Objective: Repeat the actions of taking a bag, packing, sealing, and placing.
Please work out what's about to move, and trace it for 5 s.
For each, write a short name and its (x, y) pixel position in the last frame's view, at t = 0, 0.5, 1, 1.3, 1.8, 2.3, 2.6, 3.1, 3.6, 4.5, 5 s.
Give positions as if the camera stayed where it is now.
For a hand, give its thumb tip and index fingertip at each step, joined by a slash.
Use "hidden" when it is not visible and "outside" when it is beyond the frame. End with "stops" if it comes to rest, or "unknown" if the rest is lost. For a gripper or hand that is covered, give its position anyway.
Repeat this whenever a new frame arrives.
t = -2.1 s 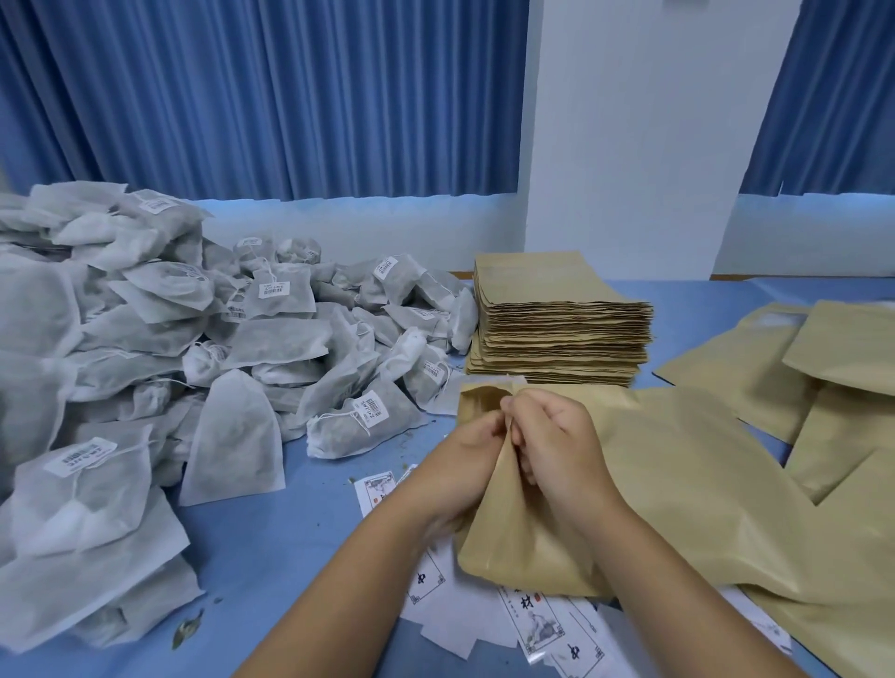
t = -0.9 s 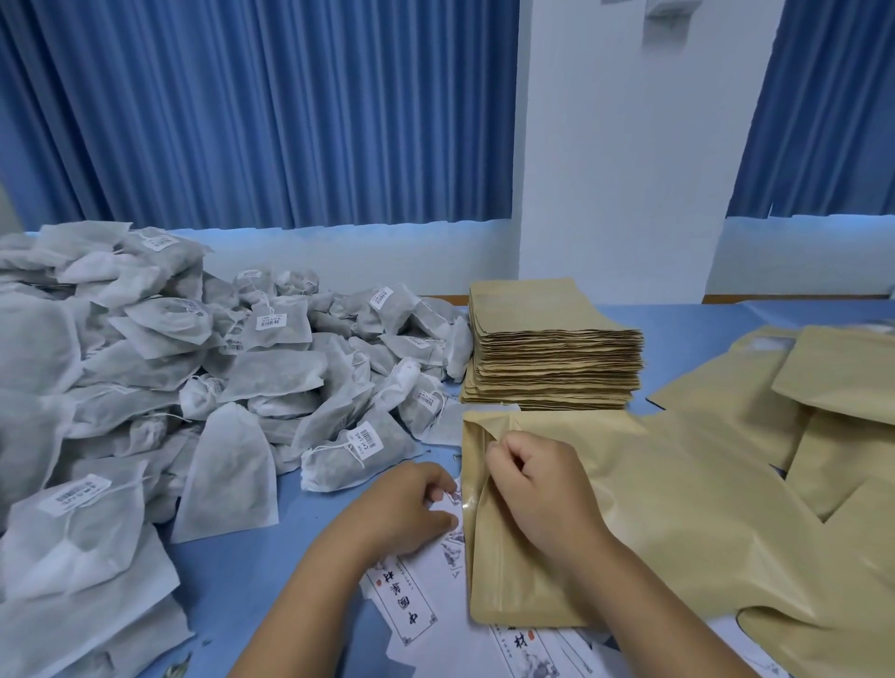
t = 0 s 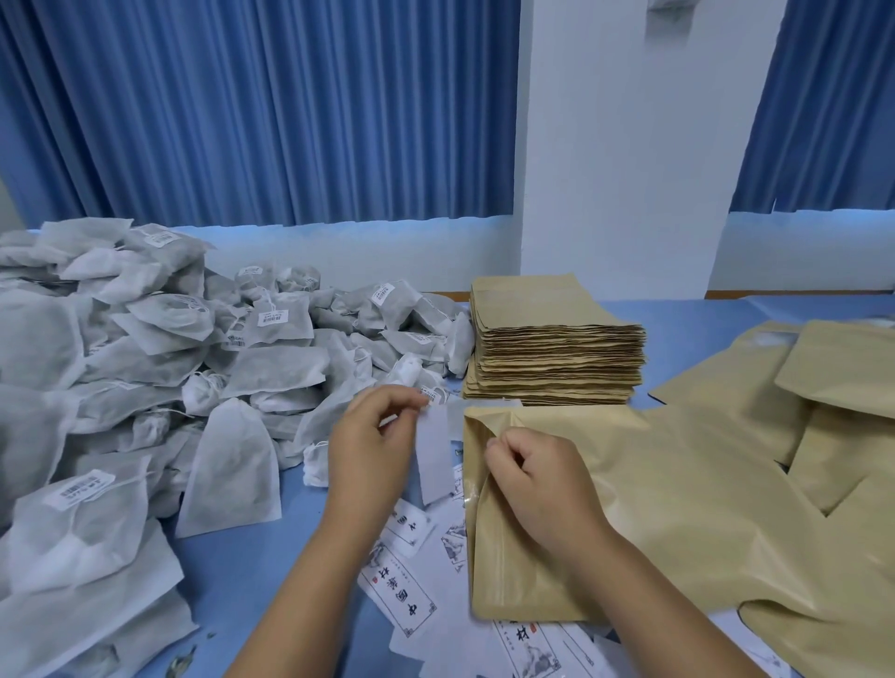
kraft paper pouch: (664, 514) (662, 515) (663, 511) (663, 514) (665, 514) (661, 514) (661, 515) (661, 511) (664, 509) (628, 546) (640, 524)
white printed paper label: (435, 453) (453, 532) (449, 521) (436, 514) (433, 520) (419, 503) (423, 486) (481, 481) (498, 440) hidden hidden
left hand: (408, 411)/(428, 402) (466, 470)/(474, 446) (469, 483)/(471, 452) (447, 469)/(458, 458) (446, 482)/(469, 476) (446, 455)/(461, 432) (443, 489)/(407, 469) (474, 462)/(483, 464) (496, 451)/(505, 448) unknown
right hand: (492, 440)/(522, 477) (491, 441)/(521, 478) (502, 435)/(527, 468) (500, 436)/(529, 470) (497, 437)/(527, 473) (495, 437)/(523, 474) (494, 437)/(525, 475) (502, 431)/(523, 464) (518, 402)/(532, 447) (448, 473)/(484, 513) (493, 425)/(511, 464)

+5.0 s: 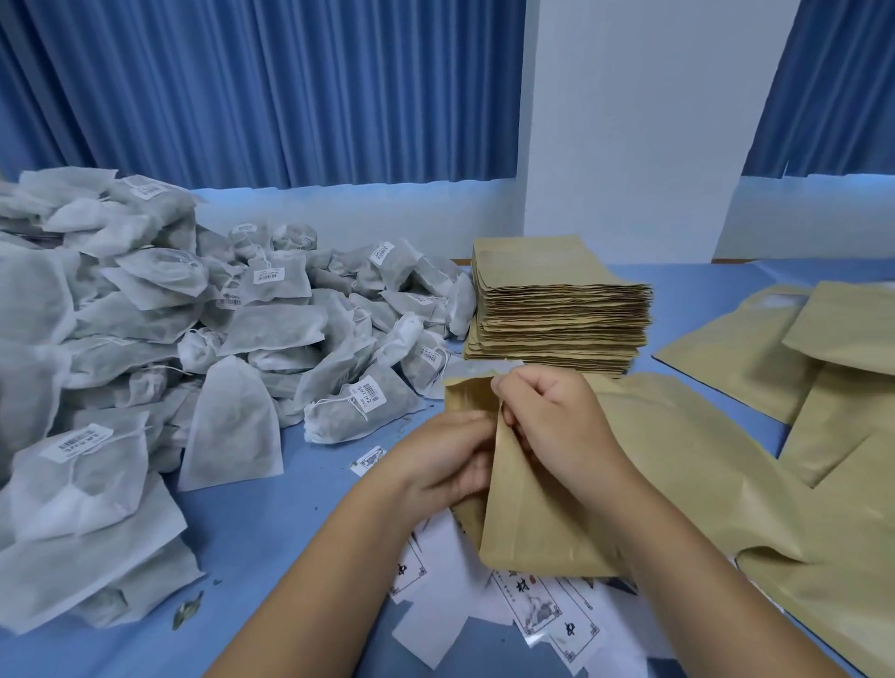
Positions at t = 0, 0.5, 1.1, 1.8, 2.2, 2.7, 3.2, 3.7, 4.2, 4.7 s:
kraft paper pouch: (643, 475) (651, 456) (616, 455) (414, 334) (425, 319) (469, 321) (469, 329) (481, 332) (507, 334) (523, 334)
right hand: (496, 381)/(514, 418) (518, 366)/(550, 405) (495, 396)/(490, 392) (481, 388)/(519, 378) (497, 378)/(490, 397) (488, 387)/(495, 413) (499, 385)/(500, 400) (502, 383)/(508, 400) (506, 382)/(514, 414) (501, 386)/(516, 417)

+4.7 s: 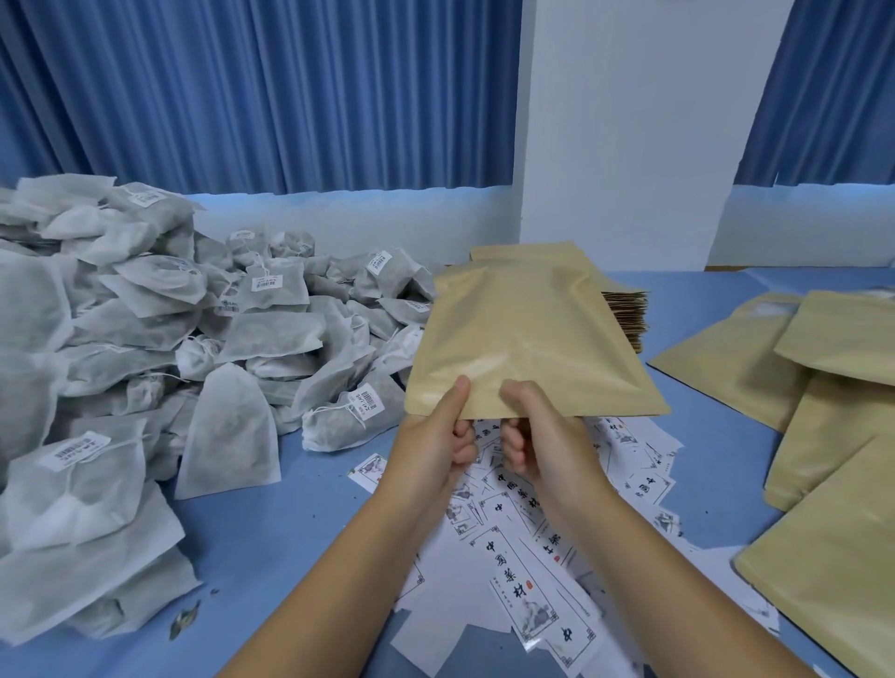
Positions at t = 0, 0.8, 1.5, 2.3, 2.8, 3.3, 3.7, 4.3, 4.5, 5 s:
kraft paper pouch: (520, 343) (509, 339) (496, 339) (854, 556) stops
kraft paper pouch with clear window: (545, 269) (545, 269) (545, 269) (545, 269) (524, 263) (566, 305) (647, 414) (646, 430) (656, 438) (669, 453)
left hand: (468, 382)/(460, 407) (415, 374)/(423, 391) (447, 389)/(456, 401) (485, 415)/(485, 423) (460, 402)/(466, 405) (476, 404)/(483, 399) (532, 426)/(533, 403) (528, 441)/(533, 419) (517, 443)/(544, 434) (512, 438)/(541, 425)
right hand: (499, 394)/(515, 425) (507, 377)/(508, 426) (515, 366)/(507, 408) (539, 375)/(547, 346) (541, 324)/(551, 293) (561, 335)/(558, 340) (498, 401)/(514, 427) (504, 415)/(512, 441) (507, 421)/(531, 463) (509, 415)/(549, 461)

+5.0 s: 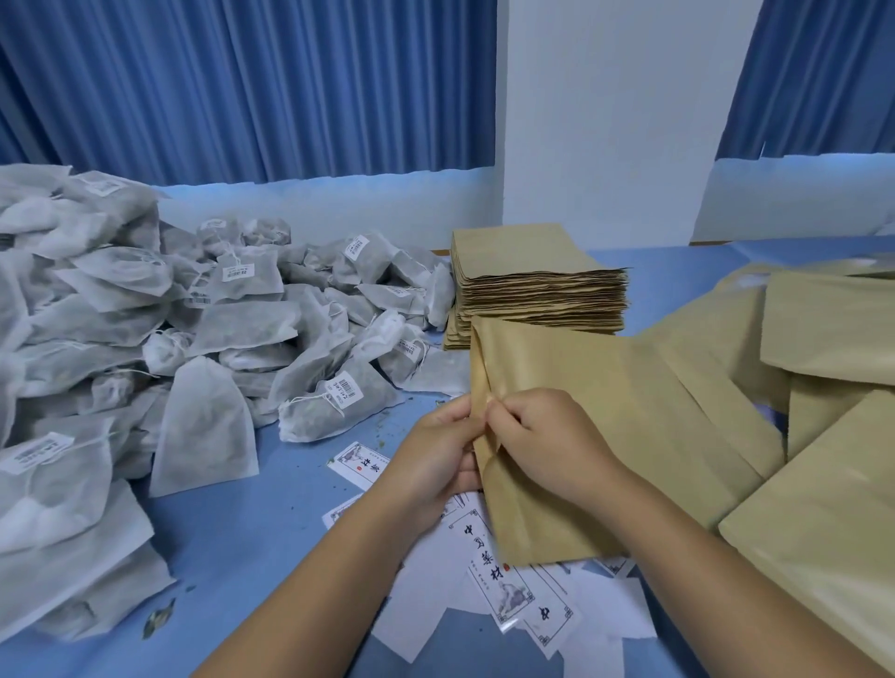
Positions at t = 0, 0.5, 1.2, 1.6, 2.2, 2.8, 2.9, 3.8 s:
kraft paper pouch with clear window: (622, 426) (621, 440) (619, 448) (616, 451) (616, 448) (616, 446) (609, 448) (625, 449)
white herb sachet with tag: (336, 403) (336, 403) (336, 403) (317, 411) (410, 345) (465, 372) (477, 377) (469, 403)
left hand: (491, 420)/(519, 406) (477, 410)/(482, 394) (490, 435)/(498, 414) (400, 390)/(398, 373) (395, 343)/(382, 310) (443, 372)/(469, 371) (451, 380)/(468, 380) (460, 415)/(469, 372)
right hand: (487, 397)/(526, 441) (507, 397)/(545, 423) (536, 370)/(574, 396) (496, 407)/(532, 433) (491, 403)/(524, 438) (494, 393)/(512, 430) (499, 390)/(519, 424) (506, 400)/(526, 427)

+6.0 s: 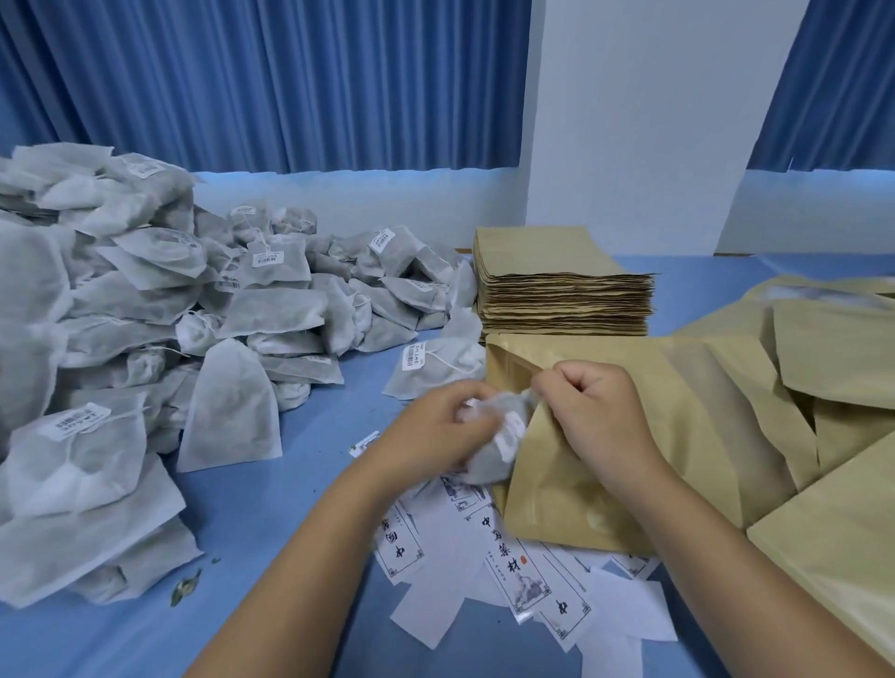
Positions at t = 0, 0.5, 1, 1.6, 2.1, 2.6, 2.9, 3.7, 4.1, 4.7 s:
kraft paper pouch with clear window: (650, 436) (645, 432) (660, 432) (646, 428) (661, 439) (670, 442) (670, 444) (672, 444) (666, 443) (655, 451)
flat white herb sachet: hidden hidden (467, 367) (467, 367) (467, 367) (467, 367) (468, 368) (509, 384) (536, 377) hidden
right hand: (538, 381)/(577, 409) (534, 380)/(572, 410) (558, 373)/(594, 406) (519, 389)/(554, 426) (563, 369)/(596, 397) (563, 379)/(594, 407) (558, 383)/(589, 409) (562, 374)/(596, 397) (553, 369)/(590, 397) (536, 375)/(572, 409)

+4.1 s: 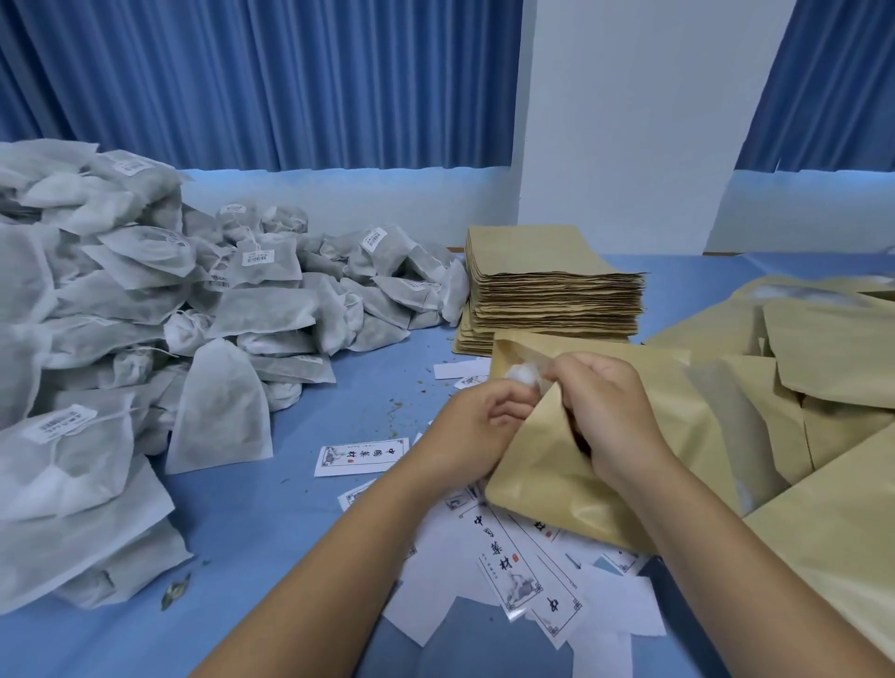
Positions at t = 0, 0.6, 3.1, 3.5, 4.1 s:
kraft paper pouch with clear window: (654, 440) (644, 449) (636, 442) (624, 451) (634, 447)
left hand: (517, 421)/(541, 410) (510, 433)/(498, 450) unknown
right hand: (544, 367)/(580, 396) (526, 374)/(563, 408) (507, 388)/(545, 417) (498, 398)/(537, 430) (519, 380)/(559, 415)

